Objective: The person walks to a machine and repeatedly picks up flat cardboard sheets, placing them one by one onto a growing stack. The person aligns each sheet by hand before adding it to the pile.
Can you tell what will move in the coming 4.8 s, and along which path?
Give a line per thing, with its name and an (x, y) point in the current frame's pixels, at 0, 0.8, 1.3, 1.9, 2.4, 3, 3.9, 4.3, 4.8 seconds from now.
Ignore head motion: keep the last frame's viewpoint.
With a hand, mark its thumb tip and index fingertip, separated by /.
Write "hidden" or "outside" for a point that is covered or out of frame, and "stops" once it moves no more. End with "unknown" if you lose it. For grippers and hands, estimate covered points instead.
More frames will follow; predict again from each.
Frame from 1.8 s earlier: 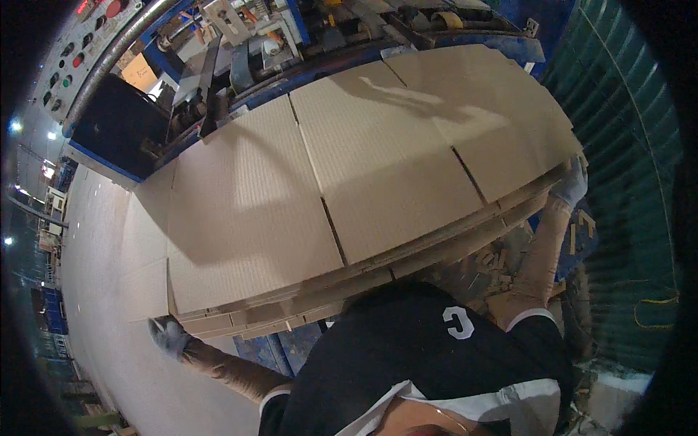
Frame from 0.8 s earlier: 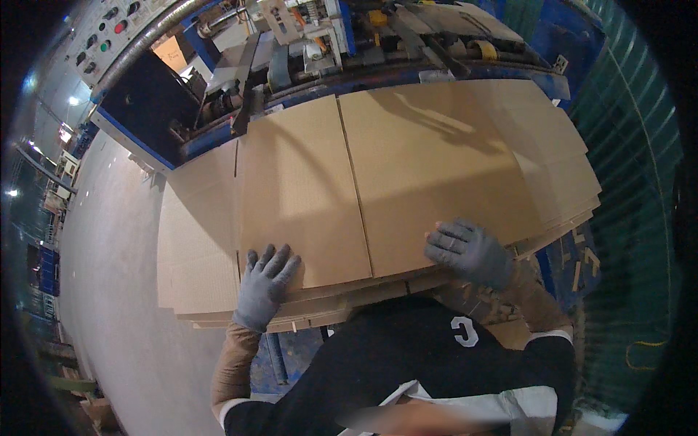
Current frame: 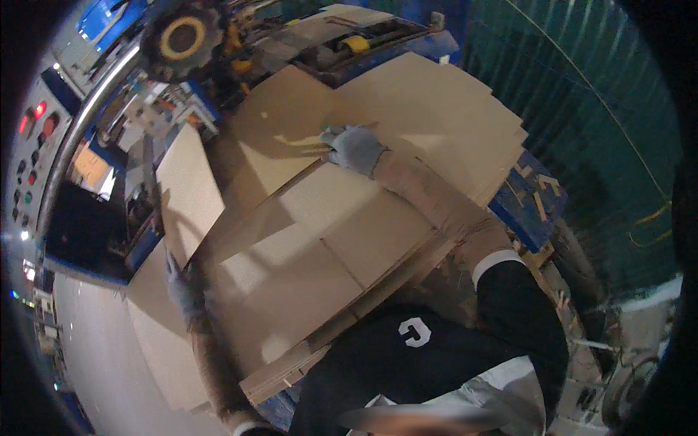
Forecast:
flat brown cardboard sheet: (316, 223) (305, 221) (283, 269) (289, 234) (251, 177) (254, 80) hidden hidden hidden
flat brown cardboard sheet: hidden hidden hidden (169, 332) (169, 332) (169, 332) (285, 240) (285, 239) (257, 193)
left hand: (187, 260)/(169, 248) (170, 383)/(167, 390) (182, 390)/(178, 383) (272, 341)/(276, 316) (212, 262)/(203, 241) (180, 371)/(177, 391) (169, 392)/(159, 385) (256, 358)/(254, 337) (217, 305)/(212, 282)
right hand: (325, 161)/(325, 141) (512, 98)/(507, 91) (536, 68)/(535, 40) (385, 283)/(368, 264) (351, 195)/(339, 165) (481, 144)/(494, 139) (494, 124)/(495, 110) (416, 258)/(396, 252) (369, 200)/(354, 167)

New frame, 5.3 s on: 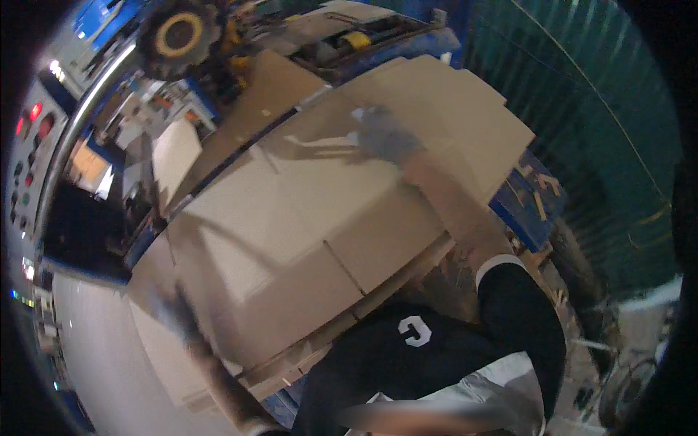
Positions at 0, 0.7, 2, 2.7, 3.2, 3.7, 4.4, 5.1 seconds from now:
flat brown cardboard sheet: (305, 213) (294, 242) (234, 119) hidden hidden hidden hidden hidden
flat brown cardboard sheet: hidden hidden (309, 217) (299, 222) (294, 240) (281, 255) (259, 202) (237, 101)
left hand: (170, 289)/(163, 285) (165, 391)/(158, 383) (166, 294)/(149, 290) (154, 396)/(152, 388) (165, 381)/(171, 381) (206, 370)/(192, 360) (238, 304)/(230, 281) (164, 346)/(162, 348)
right hand: (369, 129)/(374, 119) (509, 134)/(510, 118) (391, 117)/(397, 102) (504, 121)/(506, 113) (507, 78)/(512, 69) (411, 264)/(394, 254) (371, 214)/(357, 178) (454, 132)/(469, 124)

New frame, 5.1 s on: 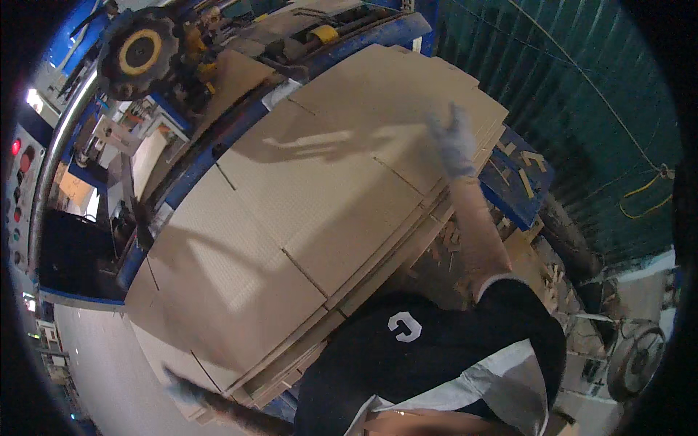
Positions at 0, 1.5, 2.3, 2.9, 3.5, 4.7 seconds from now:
flat brown cardboard sheet: (294, 207) (241, 199) (221, 90) hidden hidden hidden
flat brown cardboard sheet: hidden (294, 283) (294, 283) (255, 246) (262, 243) (208, 113)
left hand: (165, 362)/(164, 364) (219, 308)/(210, 284) (181, 388)/(183, 407) (165, 402)/(155, 391) (251, 346)/(247, 323) (170, 362)/(167, 361)
right hand: (430, 117)/(446, 107) (351, 191)/(338, 163) (457, 136)/(475, 125) (464, 94)/(461, 87) (387, 255)/(365, 251) (407, 127)/(421, 108)

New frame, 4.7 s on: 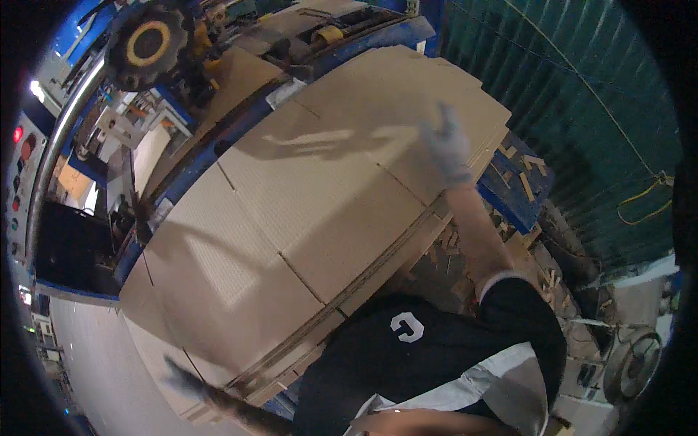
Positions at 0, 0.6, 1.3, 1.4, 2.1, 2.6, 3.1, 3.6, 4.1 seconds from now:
flat brown cardboard sheet: (294, 213) (272, 237) (274, 235) (270, 235) (272, 223) (265, 223) (237, 199) (201, 134) hidden
flat brown cardboard sheet: hidden (166, 353) (166, 353) (166, 353) (166, 353) (166, 353) (166, 353) (166, 353) (290, 222)
left hand: (167, 360)/(164, 358) (162, 434)/(150, 422) (250, 351)/(246, 326) (247, 347)/(244, 324) (170, 291)/(174, 296) (200, 293)/(176, 285) (219, 313)/(198, 292) (166, 293)/(142, 299) (176, 387)/(176, 398)
right hand: (411, 129)/(425, 111) (483, 112)/(486, 106) (396, 253)/(374, 253) (390, 248)/(367, 248) (360, 105)/(364, 106) (362, 128)/(361, 106) (377, 198)/(359, 157) (360, 125)/(365, 108) (470, 124)/(465, 115)

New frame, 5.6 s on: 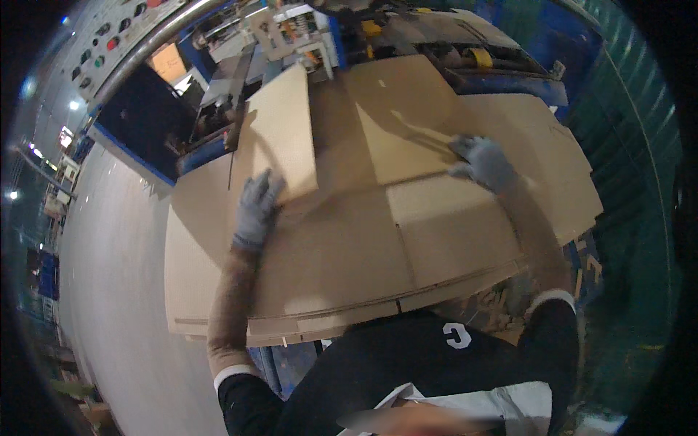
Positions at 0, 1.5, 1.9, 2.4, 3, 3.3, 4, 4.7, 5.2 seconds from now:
flat brown cardboard sheet: (371, 223) (415, 189) (361, 209) (365, 219) (355, 184) (352, 155) (274, 70) hidden hidden
flat brown cardboard sheet: hidden hidden (359, 286) (359, 286) (359, 286) (359, 286) (359, 286) (353, 197) (386, 206)
left hand: (278, 201)/(281, 178) (154, 281)/(150, 277) (129, 259)/(127, 249) (259, 302)/(252, 276) (314, 273)/(325, 253) (299, 240)/(305, 214) (213, 287)/(192, 303) (144, 289)/(134, 278) (144, 264)/(138, 250)
right hand: (455, 176)/(456, 148) (564, 234)/(572, 229) (589, 210)/(592, 189) (475, 285)/(467, 266) (447, 257)/(443, 228) (430, 221)/(430, 188) (525, 188)/(534, 175) (599, 181)/(597, 174) (617, 179)/(614, 170)

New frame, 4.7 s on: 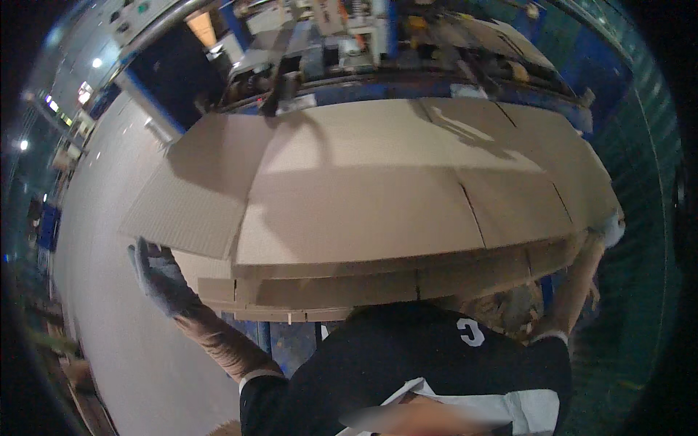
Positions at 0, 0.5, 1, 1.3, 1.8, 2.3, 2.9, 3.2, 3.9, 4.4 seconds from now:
flat brown cardboard sheet: (387, 180) (423, 191) (404, 187) (402, 179) (398, 183) (395, 171) (389, 117) (401, 65) hidden hidden
flat brown cardboard sheet: (387, 283) (387, 283) (387, 283) (387, 283) (387, 283) (387, 283) (387, 283) (387, 283) (413, 198) (401, 185)
left hand: (151, 245)/(142, 233) (155, 219)/(151, 204) (333, 266)/(348, 243) (319, 245)/(330, 224) (270, 159)/(269, 163) (306, 210)/(286, 182) (308, 165)/(300, 139) (246, 172)/(232, 156) (207, 270)/(203, 260) (319, 263)/(333, 240)
right hand: (612, 208)/(611, 201) (630, 208)/(627, 199) (467, 275)/(460, 263) (500, 221)/(502, 206) (522, 159)/(523, 158) (503, 214)/(510, 181) (476, 180)/(483, 147) (517, 159)/(532, 152) (607, 217)/(609, 208) (474, 270)/(464, 256)

